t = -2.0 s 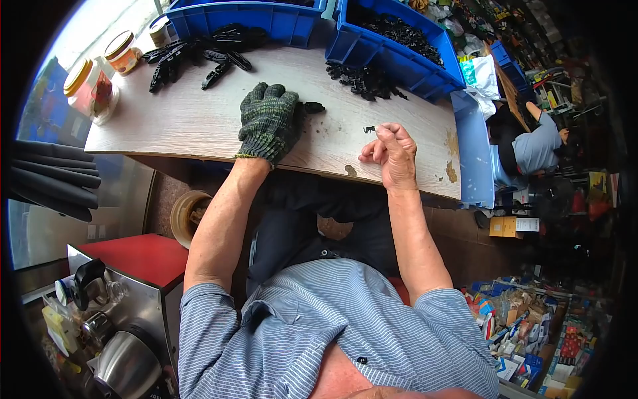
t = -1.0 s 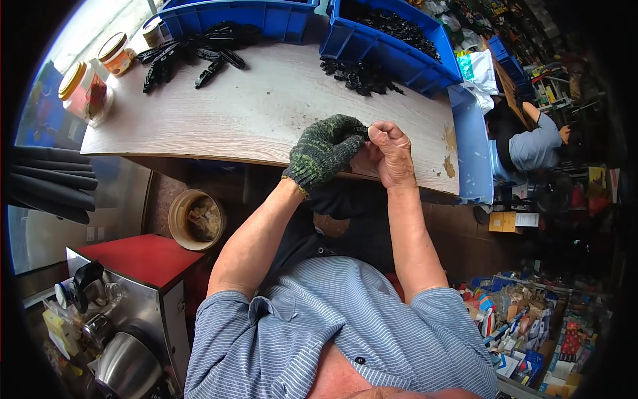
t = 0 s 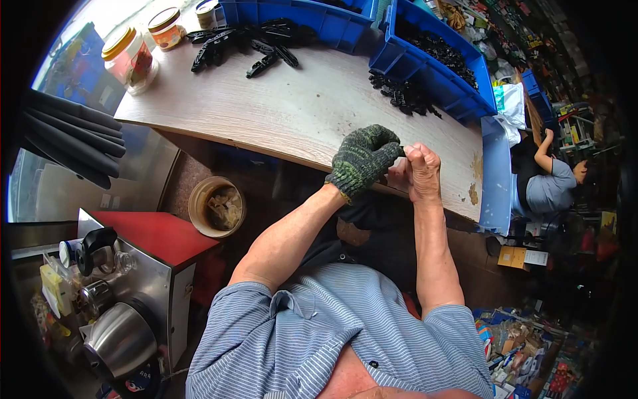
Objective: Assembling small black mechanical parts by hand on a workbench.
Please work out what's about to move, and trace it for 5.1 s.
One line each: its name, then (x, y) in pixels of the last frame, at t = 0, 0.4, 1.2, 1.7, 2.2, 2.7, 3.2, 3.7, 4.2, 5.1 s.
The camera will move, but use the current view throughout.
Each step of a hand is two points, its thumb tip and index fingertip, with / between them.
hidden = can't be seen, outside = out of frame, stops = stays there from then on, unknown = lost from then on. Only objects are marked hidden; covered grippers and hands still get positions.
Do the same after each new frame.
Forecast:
black oblong plastic housing: (402, 151) (454, 143) hidden hidden hidden hidden hidden hidden hidden hidden
black oblong plastic housing: (261, 66) (289, 77) (334, 100) (340, 98) (331, 101) (331, 101) (339, 97) (346, 113) (375, 135) (392, 148)
small black clip with spring: hidden hidden (433, 113) (429, 122) (394, 134) (390, 130) (387, 138) (390, 138) (396, 138) hidden
left hand: (397, 149)/(393, 144) (259, 67)/(246, 54) (325, 105)/(320, 96) (353, 124)/(357, 110) (385, 140)/(390, 125) (384, 127)/(384, 121) (344, 101)/(331, 93) (341, 131)/(344, 116) (365, 143)/(363, 128) (390, 149)/(386, 145)
right hand: (409, 145)/(411, 163) (468, 147)/(459, 157) (436, 116)/(438, 116) (434, 125)/(434, 130) (401, 133)/(393, 140) (395, 135)/(393, 131) (397, 136)/(396, 138) (400, 137)/(399, 138) (405, 141)/(403, 140) (399, 144)/(398, 142)

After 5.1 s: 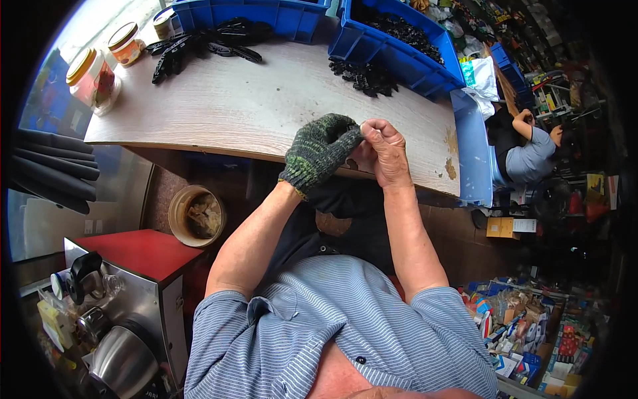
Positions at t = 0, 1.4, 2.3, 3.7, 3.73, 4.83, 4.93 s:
black oblong plastic housing: (358, 132) (381, 127) hidden hidden hidden hidden hidden
black oblong plastic housing: (249, 55) (249, 55) (283, 61) (281, 71) stops
left hand: (355, 133)/(352, 130) (298, 89)/(297, 70) (273, 68)/(280, 57) (362, 121)/(367, 107) (361, 123)/(366, 111) (364, 121)/(362, 116) (363, 119)/(359, 110)
right hand: (364, 127)/(363, 125) (398, 124)/(394, 141) (395, 98)/(396, 100) (381, 118)/(378, 125) (381, 119)/(376, 125) (374, 121)/(372, 121) (374, 123)/(373, 123)

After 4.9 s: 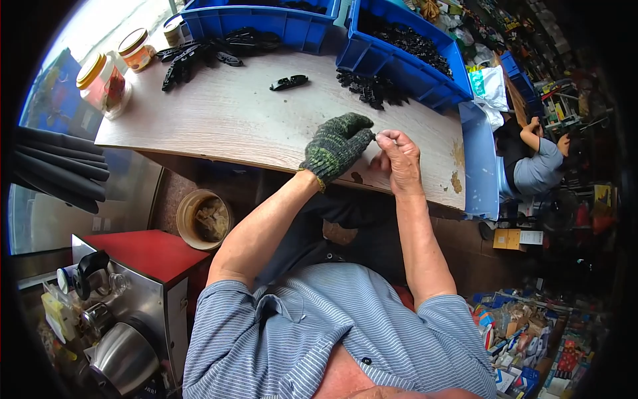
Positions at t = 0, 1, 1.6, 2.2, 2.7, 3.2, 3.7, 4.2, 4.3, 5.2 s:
black oblong plastic housing: (289, 83) (374, 140) (380, 143) (372, 143) (370, 149) (372, 146) (386, 137) (453, 126) (454, 125) (460, 120)
black oblong plastic housing: hidden hidden hidden hidden hidden hidden (254, 86) (271, 93) (277, 97) (298, 101)
left hand: (369, 132)/(366, 122) (369, 148)/(369, 135) (374, 142)/(369, 133) (370, 138)/(365, 133) (354, 136)/(348, 120) (197, 63)/(195, 49) (243, 93)/(256, 85) (252, 104)/(272, 91) (256, 103)/(282, 93) (299, 107)/(292, 104)
right hand: (380, 136)/(379, 136) (389, 137)/(387, 135) (382, 139)/(381, 136) (379, 138)/(384, 151) (391, 143)/(395, 158) (391, 140)/(397, 159) (405, 135)/(399, 146) (435, 129)/(432, 134) (419, 122)/(421, 125) (375, 112)/(380, 113)

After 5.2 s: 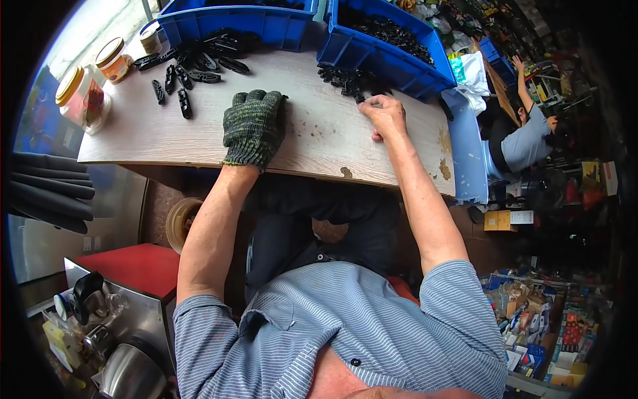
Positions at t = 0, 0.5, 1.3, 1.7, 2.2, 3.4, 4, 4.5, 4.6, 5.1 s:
black oblong plastic housing: (282, 99) (284, 103) (283, 105) (286, 105) (279, 111) (279, 111) (279, 111) (316, 122) (328, 128) (357, 141)
small black clip with spring: (360, 99) (358, 103) (374, 106) (373, 110) (371, 114) (363, 126) (354, 131) (363, 126) (367, 125) hidden
left hand: (283, 105)/(276, 103) (285, 104)/(272, 104) (281, 103)/(271, 94) (273, 106)/(270, 93) (313, 128)/(311, 113) (357, 132)/(354, 123) (299, 112)/(286, 91) (308, 132)/(307, 115) (318, 138)/(316, 120) (356, 150)/(352, 135)
right hand: (359, 105)/(364, 106) (359, 109)/(364, 108) (373, 112)/(376, 117) (375, 116)/(377, 122) (373, 118)/(374, 123) (357, 130)/(360, 133) (364, 131)/(364, 132) (374, 127)/(370, 129) (376, 126)/(373, 128) (366, 135)/(365, 134)

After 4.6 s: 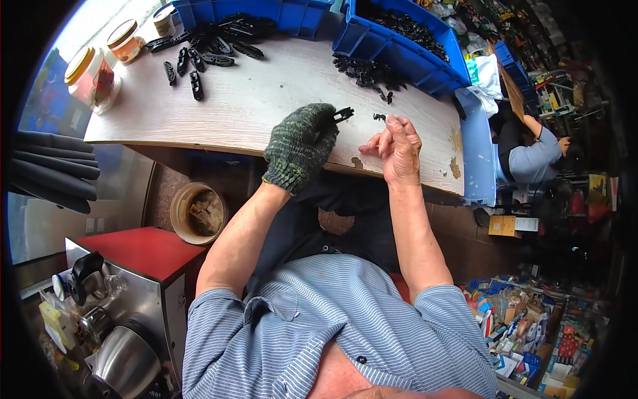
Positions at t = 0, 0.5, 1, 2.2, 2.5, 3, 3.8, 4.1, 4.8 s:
black oblong plastic housing: (341, 116) (370, 131) (368, 133) (366, 131) (362, 130) (362, 135) (436, 118) (455, 114) hidden
black oblong plastic housing: (196, 86) (196, 86) (196, 86) (196, 86) (196, 86) (196, 86) (240, 89) (256, 92) (291, 95)
left hand: (329, 127)/(328, 109) (367, 142)/(364, 126) (367, 139)/(362, 126) (362, 129)/(356, 125) (354, 127)/(354, 121) (357, 135)/(357, 127) (199, 87)/(204, 71) (247, 94)/(248, 86) (304, 127)/(305, 112)
right hand: (389, 118)/(385, 120) (379, 127)/(377, 126) (372, 130)/(373, 127) (376, 121)/(374, 125) (371, 120)/(379, 143) (365, 130)/(375, 143) (450, 122)/(442, 132) (428, 116)/(429, 120) (380, 94)/(384, 96)

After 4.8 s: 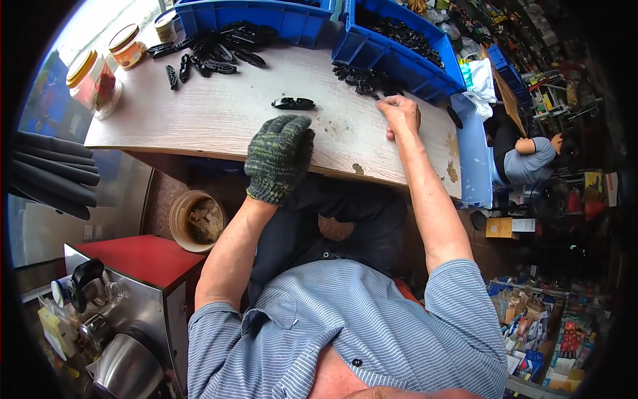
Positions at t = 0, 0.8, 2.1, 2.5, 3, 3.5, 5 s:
black oblong plastic housing: (293, 104) (293, 104) (301, 102) (352, 130) (359, 137) (356, 131) (459, 131)
small black clip with spring: (377, 98) (358, 129) (358, 128) (368, 126) hidden hidden hidden
left hand: (306, 134)/(307, 119) (357, 117)/(354, 125) (292, 106)/(287, 93) (341, 141)/(341, 123) (354, 145)/(354, 131) (349, 129)/(346, 130) (294, 99)/(299, 83)
right hand: (378, 102)/(382, 104) (356, 131)/(357, 130) (368, 128)/(367, 129) (375, 130)/(372, 128) (367, 135)/(368, 132) (365, 127)/(363, 129) (407, 113)/(409, 119)

